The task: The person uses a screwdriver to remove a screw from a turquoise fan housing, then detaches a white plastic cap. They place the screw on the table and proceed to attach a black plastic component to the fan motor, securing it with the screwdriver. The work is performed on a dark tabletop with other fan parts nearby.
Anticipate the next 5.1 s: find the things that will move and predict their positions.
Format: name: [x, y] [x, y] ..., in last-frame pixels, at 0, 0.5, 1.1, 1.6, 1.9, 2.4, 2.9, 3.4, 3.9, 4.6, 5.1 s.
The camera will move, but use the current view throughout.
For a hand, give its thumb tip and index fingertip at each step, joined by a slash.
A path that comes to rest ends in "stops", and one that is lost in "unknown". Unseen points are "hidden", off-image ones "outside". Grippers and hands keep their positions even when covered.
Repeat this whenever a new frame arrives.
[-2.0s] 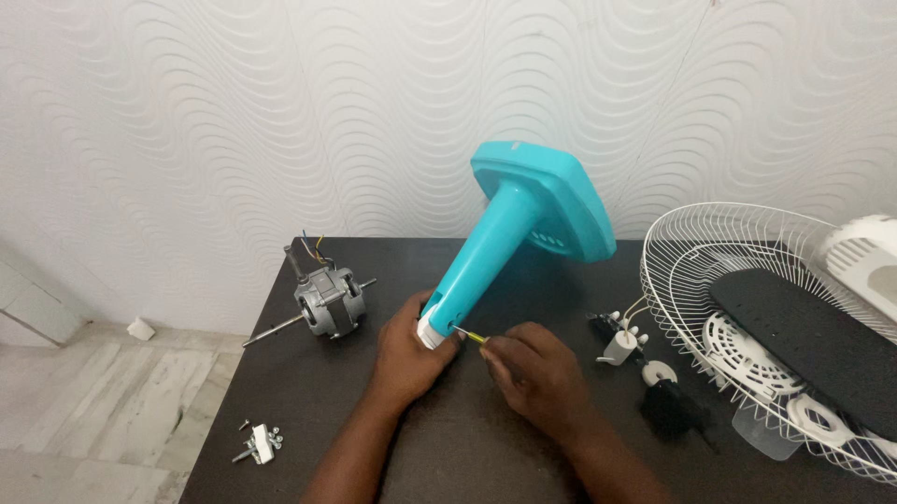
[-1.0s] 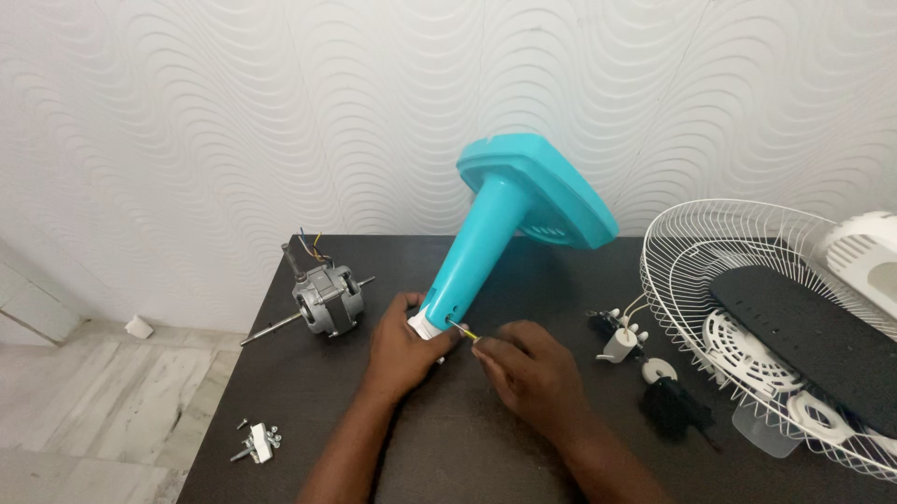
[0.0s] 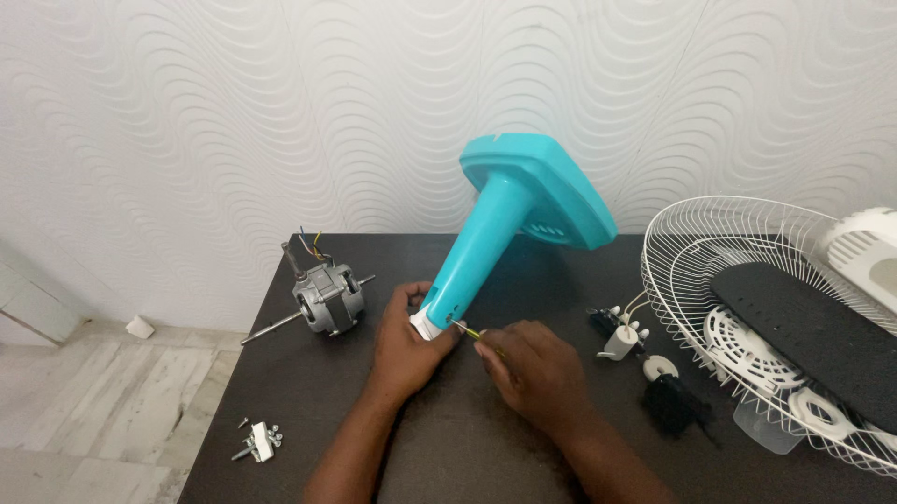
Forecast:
turquoise fan stand: [505, 209] [513, 213] [523, 214] [523, 215] [520, 216] [516, 214] [516, 213] [514, 212] [521, 213] [521, 212] [512, 211]
yellow-handled screwdriver: [478, 336] [486, 340] [482, 346] [483, 344] [488, 345] [491, 346] stops
left hand: [459, 325]/[432, 289] [457, 328]/[429, 293] [456, 328]/[434, 294] [456, 332]/[435, 294] [458, 329]/[432, 292] [458, 331]/[433, 291] [460, 328]/[433, 298] [461, 331]/[431, 312] [460, 333]/[433, 311] [463, 331]/[433, 312] [460, 328]/[437, 302]

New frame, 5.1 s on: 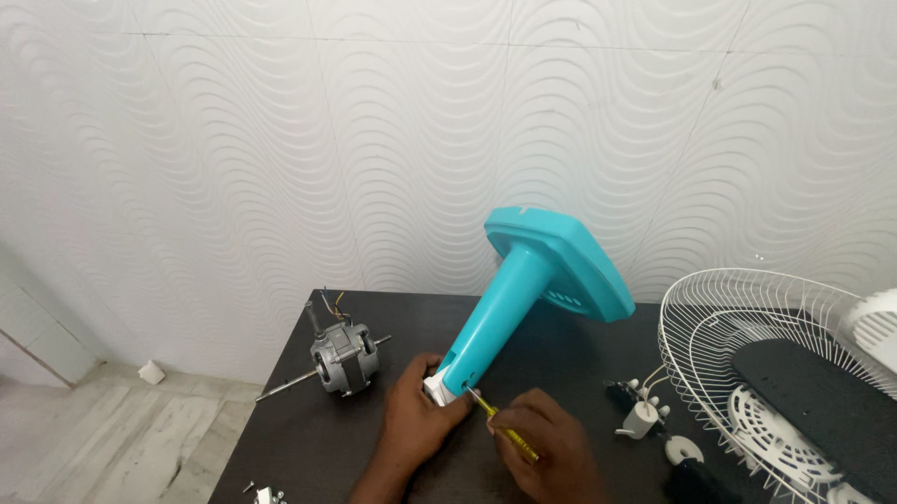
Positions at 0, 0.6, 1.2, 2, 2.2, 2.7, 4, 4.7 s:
turquoise fan stand: [526, 279] [531, 280] [532, 282] [531, 280] [527, 280] [528, 281] [529, 282] [550, 292]
yellow-handled screwdriver: [503, 424] [506, 417] [507, 417] [504, 418] [507, 419] [525, 405] [537, 397] [520, 407]
left hand: [472, 394]/[449, 365] [473, 395]/[451, 361] [473, 397]/[454, 363] [473, 396]/[451, 362] [471, 396]/[448, 362] [476, 397]/[450, 363] [479, 404]/[447, 377] [480, 411]/[460, 385]
right hand: [500, 436]/[497, 421] [495, 425]/[502, 409] [500, 424]/[505, 398] [497, 422]/[506, 391] [498, 419]/[506, 400] [523, 395]/[527, 388] [541, 377]/[537, 383] [492, 402]/[504, 412]

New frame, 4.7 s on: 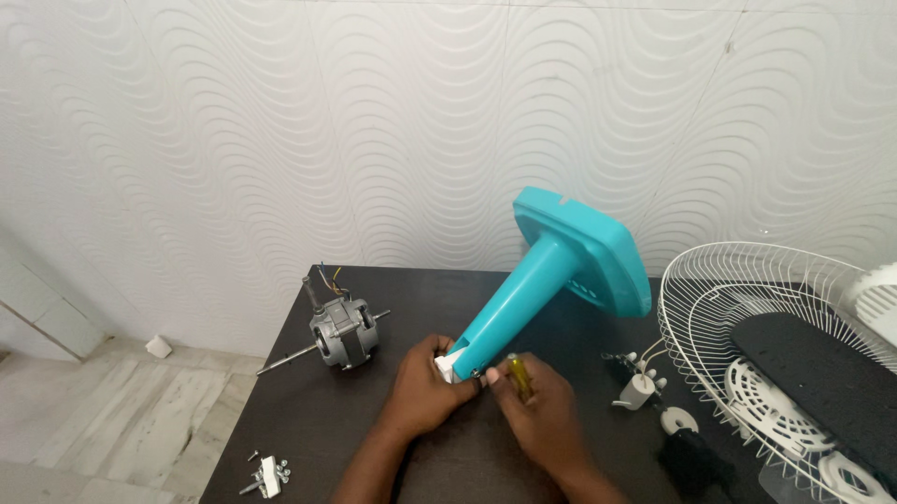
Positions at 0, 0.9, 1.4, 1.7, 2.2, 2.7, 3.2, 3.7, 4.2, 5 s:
yellow-handled screwdriver: [520, 378] [508, 379] [518, 369] [530, 360] [529, 356] [535, 351] [535, 350] [520, 360] [523, 359] [528, 361]
white plastic cap: [447, 367] [444, 369] [441, 371] [444, 376] [444, 377] [439, 378] [429, 370] [440, 383] [442, 404] [438, 405]
long metal screw: [479, 374] [477, 377] [491, 374] [516, 365] [516, 346] [527, 340] [526, 338] [508, 352] [512, 348] [517, 350]
left hand: [481, 382]/[460, 357] [473, 387]/[452, 356] [473, 385]/[450, 354] [477, 387]/[452, 358] [481, 389]/[456, 360] [484, 379]/[457, 359] [471, 366]/[453, 358] [478, 385]/[450, 360] [444, 368]/[450, 361] [430, 368]/[453, 360]
right hand: [492, 373]/[504, 383] [486, 388]/[496, 385] [502, 378]/[495, 365] [511, 360]/[504, 357] [510, 354]/[507, 369] [520, 347]/[509, 358] [520, 346]/[507, 355] [501, 360]/[491, 368] [509, 354]/[498, 372] [511, 355]/[496, 369]

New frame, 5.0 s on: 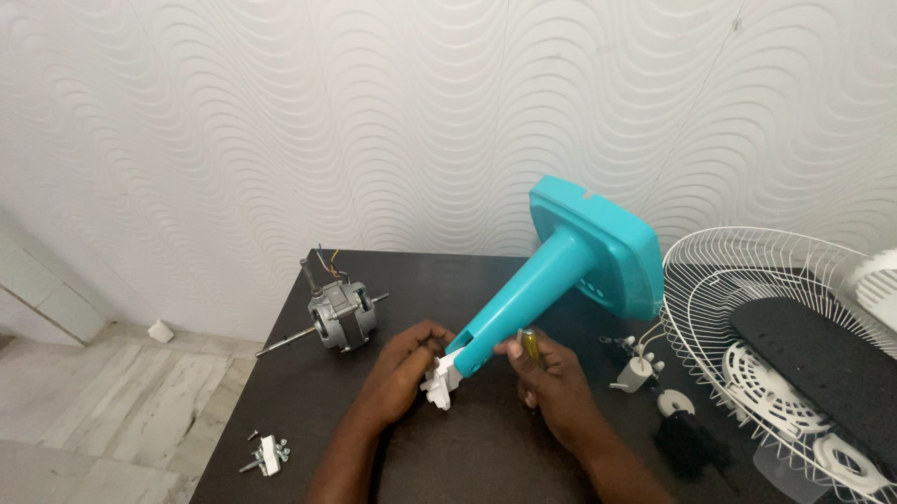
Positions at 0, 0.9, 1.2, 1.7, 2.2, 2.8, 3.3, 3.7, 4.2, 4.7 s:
turquoise fan stand: [563, 259] [570, 255] [566, 256] [560, 258] [542, 265] [545, 273] [544, 268] [544, 269] [543, 276] [543, 276]
white plastic cap: [442, 382] [447, 377] [445, 385] [481, 420] stops
long metal screw: [520, 336] [527, 330] [523, 331] [518, 334] [514, 333] [513, 332] [507, 333] [503, 341] [502, 342] [500, 357]
left hand: [432, 352]/[455, 345] [448, 380]/[457, 338] [446, 369]/[456, 334] [456, 370]/[451, 343] [449, 374]/[440, 355] [450, 379]/[430, 352] [446, 363]/[425, 335] [451, 363]/[427, 335] [424, 322]/[413, 325] [399, 345]/[418, 326]
right hand: [514, 340]/[498, 355] [523, 336]/[501, 348] [519, 336]/[500, 350] [514, 339]/[494, 352] [508, 338]/[492, 351] [507, 337]/[493, 348] [502, 342]/[492, 349] [497, 346]/[488, 349] [496, 354]/[489, 344] [492, 372]/[498, 343]

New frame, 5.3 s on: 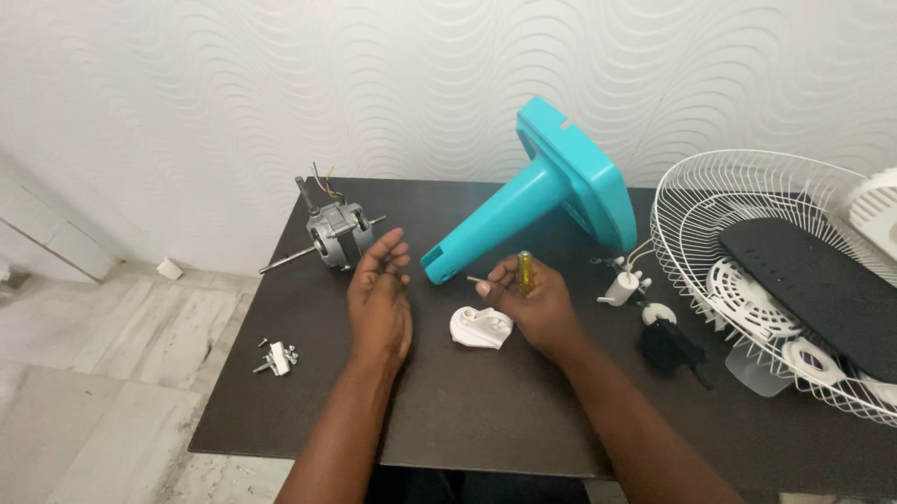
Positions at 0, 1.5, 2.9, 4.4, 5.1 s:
left hand: [396, 279]/[398, 236] [450, 285]/[454, 268] [458, 287]/[462, 274] [458, 281]/[459, 285] [457, 277]/[468, 278]

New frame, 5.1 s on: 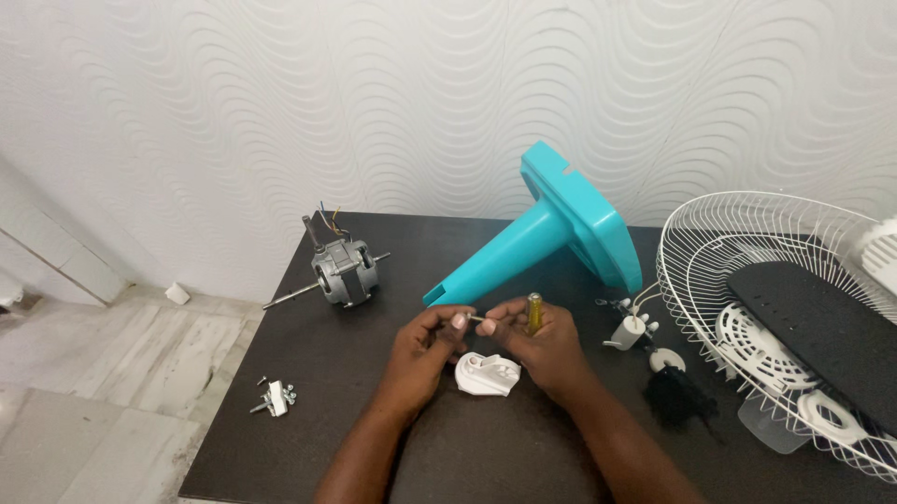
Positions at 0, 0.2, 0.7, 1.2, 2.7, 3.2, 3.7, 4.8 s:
long metal screw: [476, 318] [470, 319] [474, 322] [475, 321] [472, 326] [440, 346] [387, 363] [330, 366]
small metal nut: [469, 316] [465, 318] [467, 321] [469, 320] [471, 326] [428, 345] [382, 364] [325, 368]
left hand: [463, 319]/[473, 318] [460, 317]/[477, 324] [448, 309]/[470, 323] [443, 308]/[466, 324] [466, 328]/[467, 323] [428, 349]/[429, 341] [403, 390]/[396, 362] [359, 387]/[341, 363]

